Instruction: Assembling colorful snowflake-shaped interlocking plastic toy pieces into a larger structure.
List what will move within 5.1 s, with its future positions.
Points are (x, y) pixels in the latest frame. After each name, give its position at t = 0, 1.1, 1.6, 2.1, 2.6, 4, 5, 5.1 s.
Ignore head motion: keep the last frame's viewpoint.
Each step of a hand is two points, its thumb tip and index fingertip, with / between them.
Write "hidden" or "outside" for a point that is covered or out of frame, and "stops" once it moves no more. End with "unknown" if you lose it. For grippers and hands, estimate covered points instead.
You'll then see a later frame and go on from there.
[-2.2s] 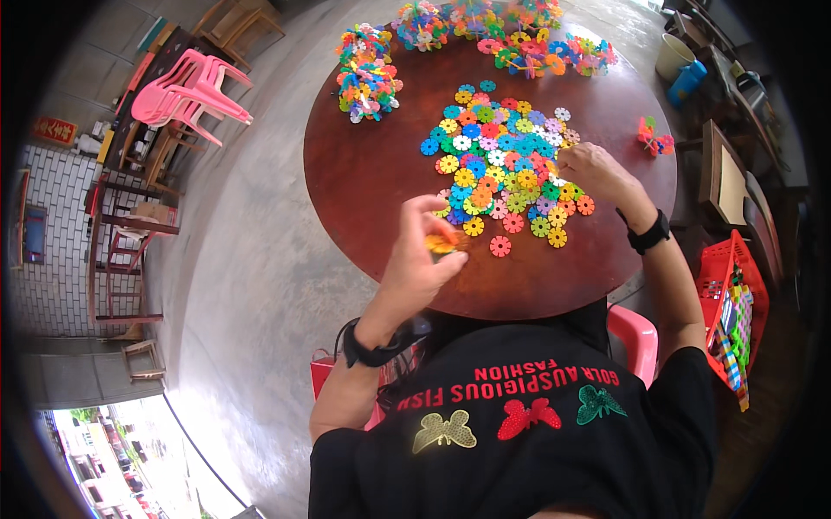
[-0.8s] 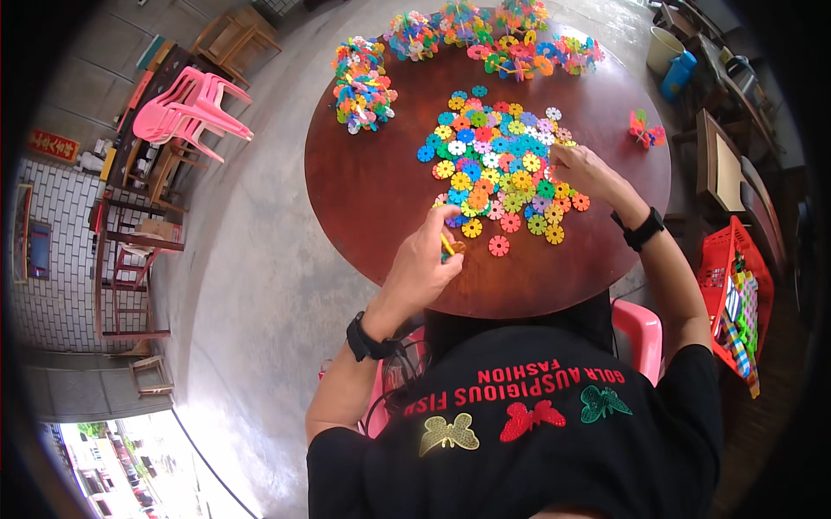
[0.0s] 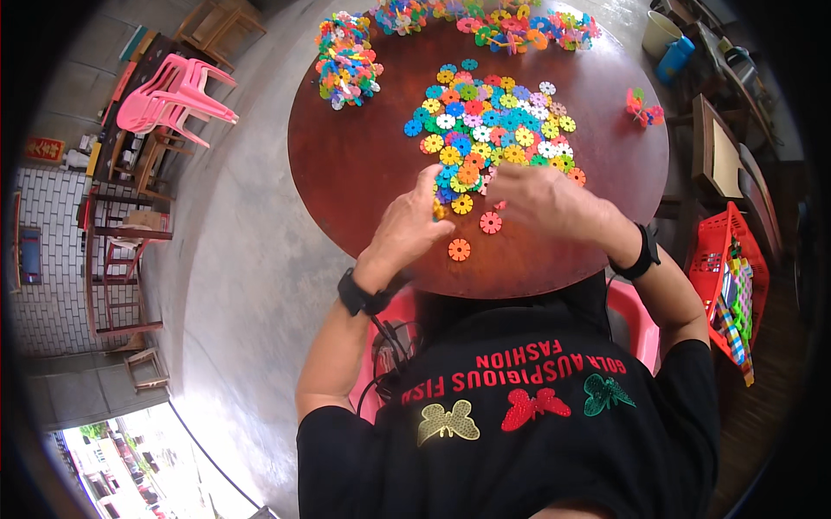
small yellow snowflake disc assembly: (438, 208) (496, 196) (503, 210) (480, 166) (493, 183) (466, 236) hidden hidden
left hand: (448, 218)/(438, 162) (508, 214)/(491, 180) (506, 237)/(524, 224) (505, 166)/(495, 159) (517, 190)/(503, 166) (482, 241)/(478, 222) (503, 211)/(493, 205) (499, 200)/(486, 192)
right hand: (506, 212)/(504, 202) (494, 199)/(504, 200) (514, 209)/(520, 218) (535, 149)/(532, 136) (504, 199)/(514, 188) (530, 162)/(542, 154) (528, 187)/(538, 185) (529, 181)/(539, 178)

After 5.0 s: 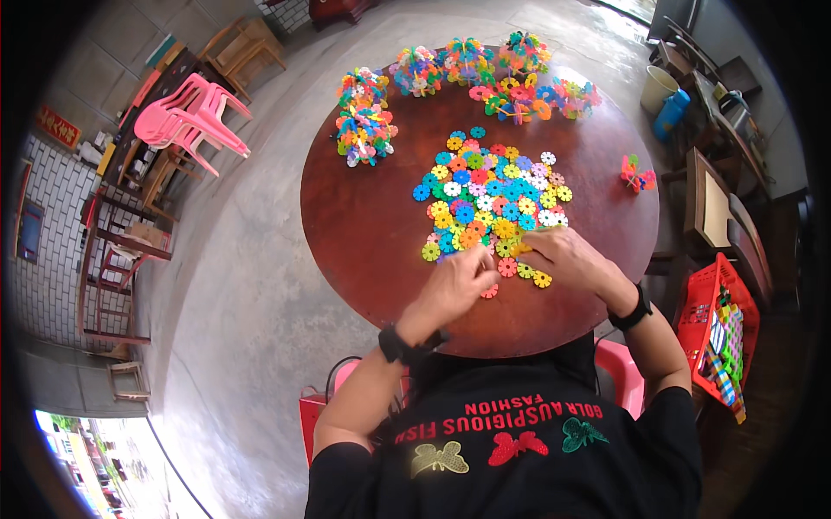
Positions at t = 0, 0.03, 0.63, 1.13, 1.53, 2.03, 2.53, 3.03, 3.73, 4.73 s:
large multicolored snowflake bowl structure: (571, 97) (571, 97) (571, 97) (571, 97) (571, 97) (571, 97) (571, 97) (560, 99) (541, 150) (472, 218)
left hand: (499, 277)/(489, 271) (496, 266)/(484, 258) (466, 277)/(445, 211) (492, 218)/(475, 170) (490, 212)/(469, 168) (495, 323)/(520, 306) (477, 264)/(490, 215) (473, 273)/(489, 209) (476, 210)/(484, 183) (475, 240)/(448, 202)
right hand: (523, 256)/(532, 253) (524, 249)/(534, 246) (567, 268)/(567, 210) (499, 214)/(495, 171) (508, 209)/(508, 178) (547, 296)/(540, 282) (551, 143)/(540, 124) (572, 105)/(566, 81) (568, 189)/(568, 172) (520, 234)/(529, 197)

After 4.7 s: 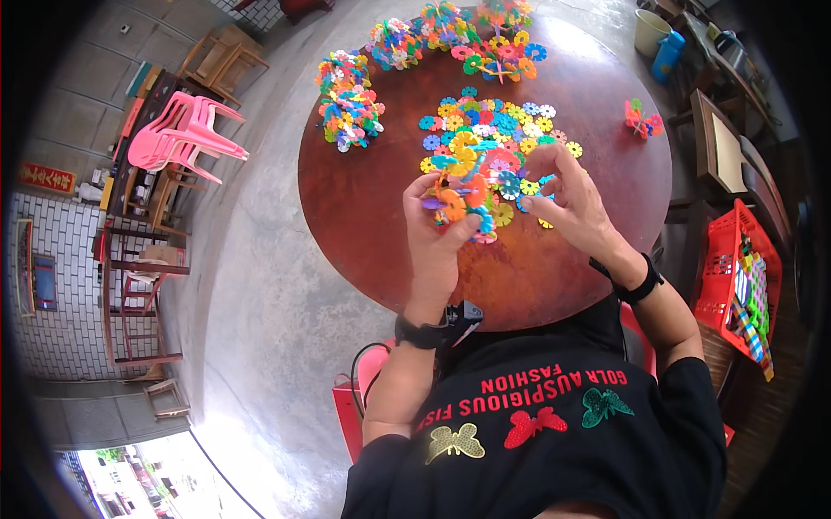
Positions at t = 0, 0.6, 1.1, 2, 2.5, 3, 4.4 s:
large multicolored snowflake bowl structure: (470, 186) (416, 183) (438, 187) (488, 186) (285, 173) (231, 196) (309, 188)
small multicolored snowflake ball: hidden (562, 152) (606, 145) (608, 152) stops
left hand: (475, 208)/(443, 172) (378, 195)/(401, 172) (396, 194)/(420, 166) (435, 178)/(485, 165) (264, 186)/(296, 144) (223, 207)/(232, 180) (286, 198)/(314, 165)
right hand: (524, 197)/(528, 156) (589, 159)/(596, 158) (603, 146)/(610, 139) (545, 169)/(531, 173) (545, 189)/(527, 176) (532, 215)/(519, 211) (521, 242)/(510, 237)

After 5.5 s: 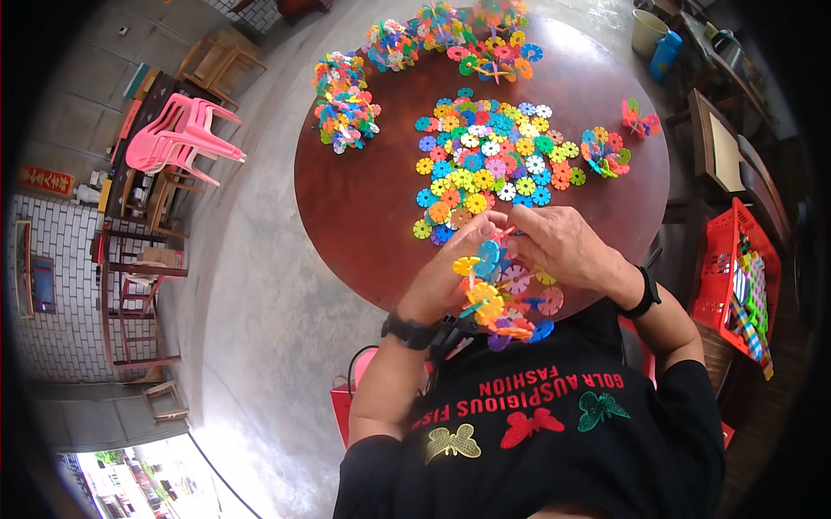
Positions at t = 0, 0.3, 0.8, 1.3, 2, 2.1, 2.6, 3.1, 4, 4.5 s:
large multicolored snowflake bowl structure: (506, 296) (515, 289) (510, 273) (515, 253) (527, 266) (528, 269) (499, 311) (481, 286) (538, 320) (525, 277)
light blue snowflake disc: hidden hidden hidden hidden hidden hidden (562, 294) (528, 203) hidden hidden
left hand: (491, 216)/(512, 217) (512, 261)/(506, 222) (524, 277)/(514, 238) (517, 257)/(506, 229) (534, 268)/(520, 233) (542, 270)/(527, 235) (498, 296)/(500, 268) (465, 257)/(475, 244) (521, 262)/(542, 235) (519, 253)/(519, 221)
right hand: (511, 241)/(518, 226) (520, 250)/(522, 227) (526, 247)/(524, 234) (533, 242)/(530, 230) (521, 248)/(532, 242) (523, 251)/(533, 245) (543, 282)/(558, 290) (532, 186)/(539, 180) (539, 272)/(536, 264) (519, 239)/(542, 223)

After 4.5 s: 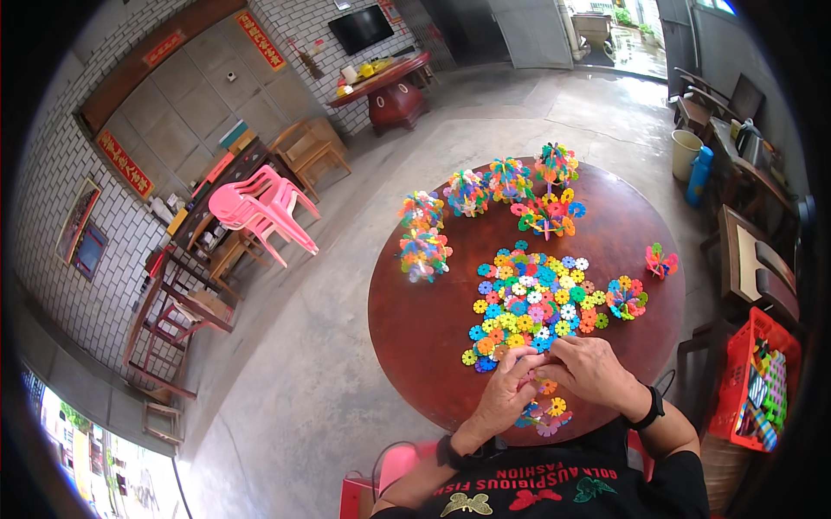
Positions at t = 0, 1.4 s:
large multicolored snowflake bowl structure: (541, 400) (496, 381)
left hand: (540, 381)/(544, 356) (487, 371)/(485, 367)
right hand: (540, 369)/(560, 358) (581, 319)/(572, 315)

